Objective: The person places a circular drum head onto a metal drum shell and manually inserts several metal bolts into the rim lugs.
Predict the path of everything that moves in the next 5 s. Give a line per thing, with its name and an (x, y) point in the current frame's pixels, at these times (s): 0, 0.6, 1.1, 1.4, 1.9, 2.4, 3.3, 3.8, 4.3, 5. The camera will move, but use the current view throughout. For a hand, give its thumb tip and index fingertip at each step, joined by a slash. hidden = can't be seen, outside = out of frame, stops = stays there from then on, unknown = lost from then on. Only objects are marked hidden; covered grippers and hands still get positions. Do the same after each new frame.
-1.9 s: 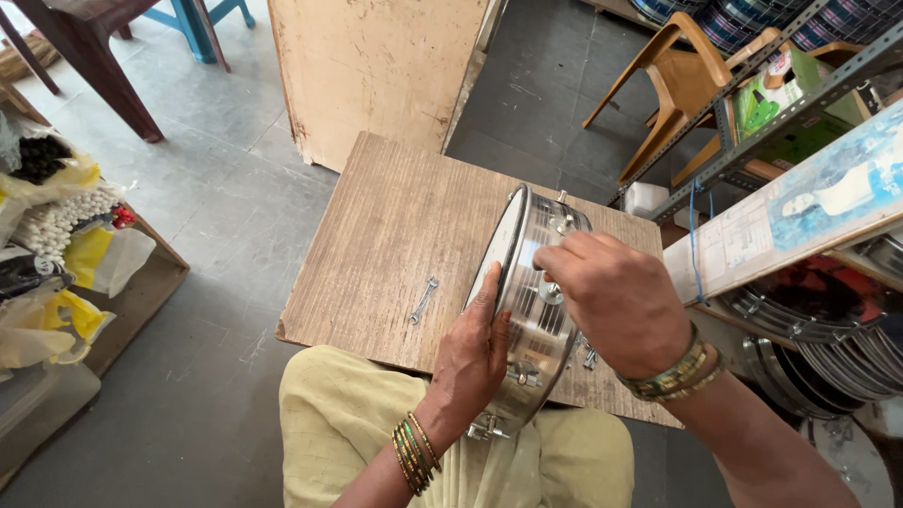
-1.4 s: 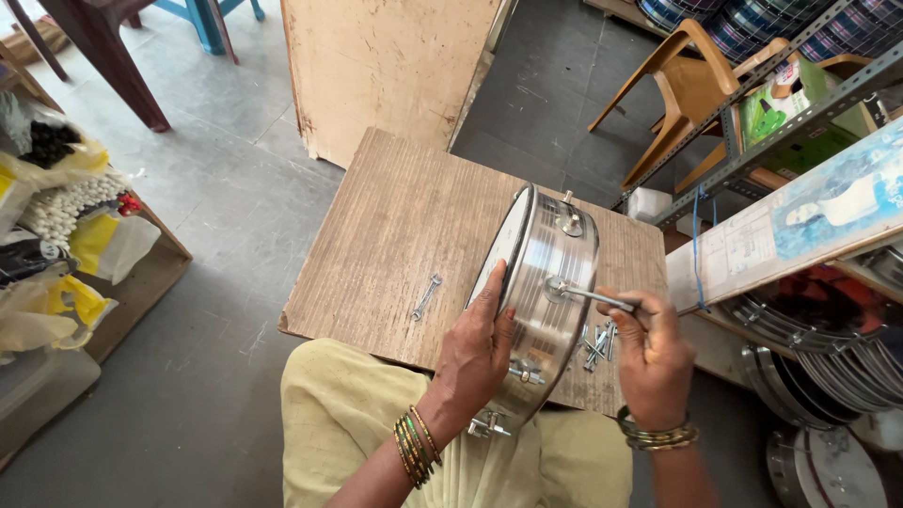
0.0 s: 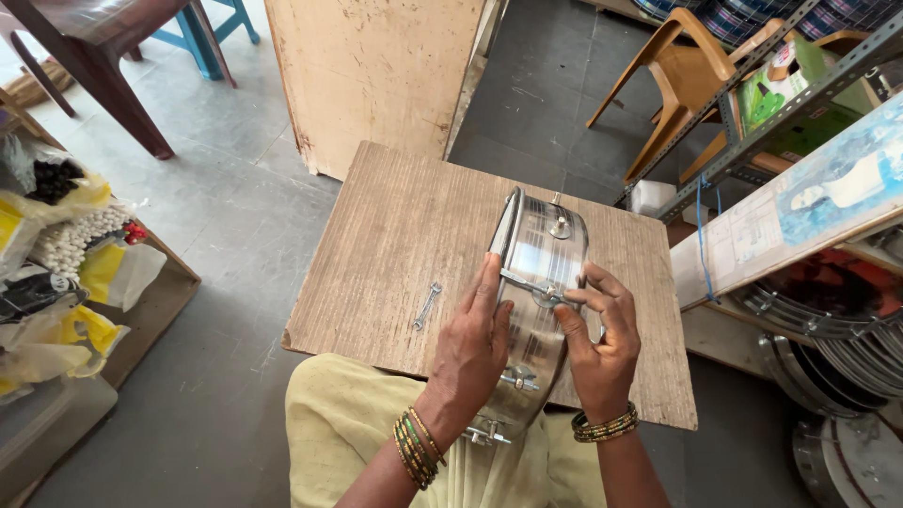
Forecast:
metal hook bolt: (533, 289) (534, 280) (534, 276) (536, 280) (540, 278) (546, 279) (553, 279) (542, 290) (544, 296) (554, 288)
right hand: (558, 306)/(571, 292) (562, 280)/(606, 234) (570, 256)/(615, 220) (568, 279)/(617, 236) (554, 289)/(557, 286) (564, 291)/(566, 284) stops

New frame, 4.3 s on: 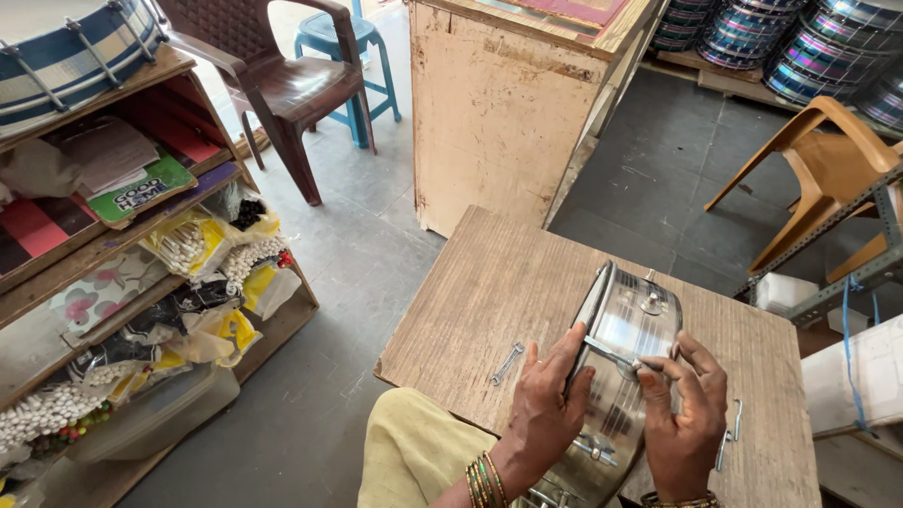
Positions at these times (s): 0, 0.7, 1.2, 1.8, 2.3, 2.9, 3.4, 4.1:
steel drum with white head: (621, 378) (614, 381) (621, 375) (617, 399) (566, 419) (546, 441) (553, 399) (603, 375)
metal hook bolt: (611, 354) (613, 351) (620, 349) (623, 371) (597, 440) stops
left hand: (588, 373)/(579, 323) (576, 367)/(577, 326) (576, 368)/(584, 325) (589, 322)/(569, 282) (545, 334)/(542, 309) (538, 374)/(533, 346) (536, 399)/(528, 359) (565, 353)/(550, 311)
right hand: (641, 372)/(651, 363) (643, 368)/(648, 362) (643, 367)/(650, 362) (638, 386)/(644, 379) (641, 470)/(645, 442) (582, 452)/(560, 442) (590, 417)/(577, 408) (700, 469)/(701, 464)

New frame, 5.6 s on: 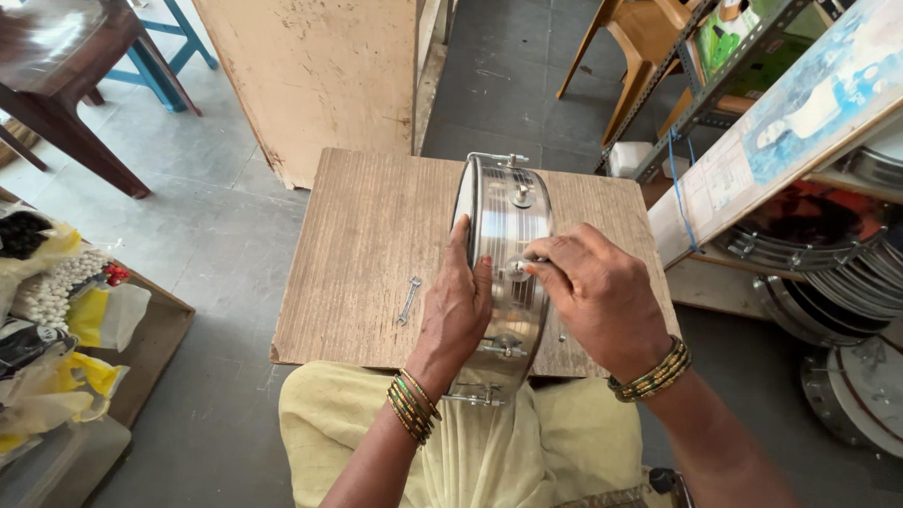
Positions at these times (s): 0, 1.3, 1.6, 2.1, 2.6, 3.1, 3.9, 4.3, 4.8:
steel drum with white head: (504, 279) (496, 276) (501, 275) (504, 274) (509, 278) (526, 279) stops
metal hook bolt: (533, 262) (493, 259) (489, 258) (508, 257) (521, 258) (543, 254) (551, 264) (543, 270) (535, 267)
small metal nut: (562, 337) (562, 337) (562, 337) (562, 337) (562, 337) (577, 350) (594, 282) (566, 275) (559, 271)
left hand: (486, 260)/(457, 217) (522, 289)/(448, 223) (511, 277)/(454, 222) (505, 273)/(452, 214) (491, 275)/(455, 221) (500, 269)/(470, 219) (512, 277)/(478, 224) (507, 280)/(473, 225) (504, 277)/(473, 221)
right hand: (532, 268)/(534, 251) (523, 268)/(532, 259) (522, 266)/(529, 255) (528, 273)/(532, 254) (585, 271)/(586, 250) (574, 353)/(575, 346) (590, 293)/(591, 274) (560, 282)/(561, 264) (559, 275)/(555, 263)

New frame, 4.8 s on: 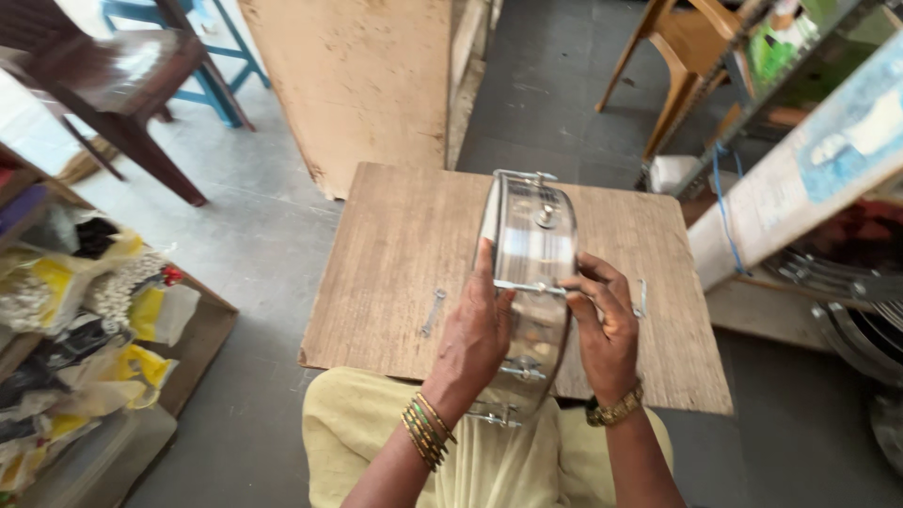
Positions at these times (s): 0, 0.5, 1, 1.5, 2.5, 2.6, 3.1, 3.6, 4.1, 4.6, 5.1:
steel drum with white head: (529, 299) (530, 302) (520, 294) (513, 293) (512, 295) (512, 297) (515, 304) (520, 304) (515, 303) stops
metal hook bolt: (531, 288) (540, 292) (538, 292) (528, 292) (520, 294) (521, 292) (514, 297) stops
small metal nut: (563, 291) (573, 295) (575, 292) (564, 290) (550, 292) (551, 292) (543, 299) stops
left hand: (509, 295)/(479, 239) (515, 302)/(488, 245) (508, 307)/(483, 249) (499, 300)/(470, 249) (498, 305)/(465, 253) (498, 303)/(464, 252) (497, 301)/(465, 248) (501, 303)/(471, 252) (500, 303)/(464, 246) (497, 304)/(463, 253) (498, 308)/(465, 256)
right hand: (567, 295)/(564, 282) (569, 307)/(574, 292) (580, 289)/(587, 288) (570, 287)/(575, 287) (550, 292)/(557, 287) (547, 295)/(561, 283) (544, 297)/(555, 290) (552, 291)/(562, 288) (551, 295)/(558, 293) (552, 293)/(555, 291) (548, 301)/(556, 295)

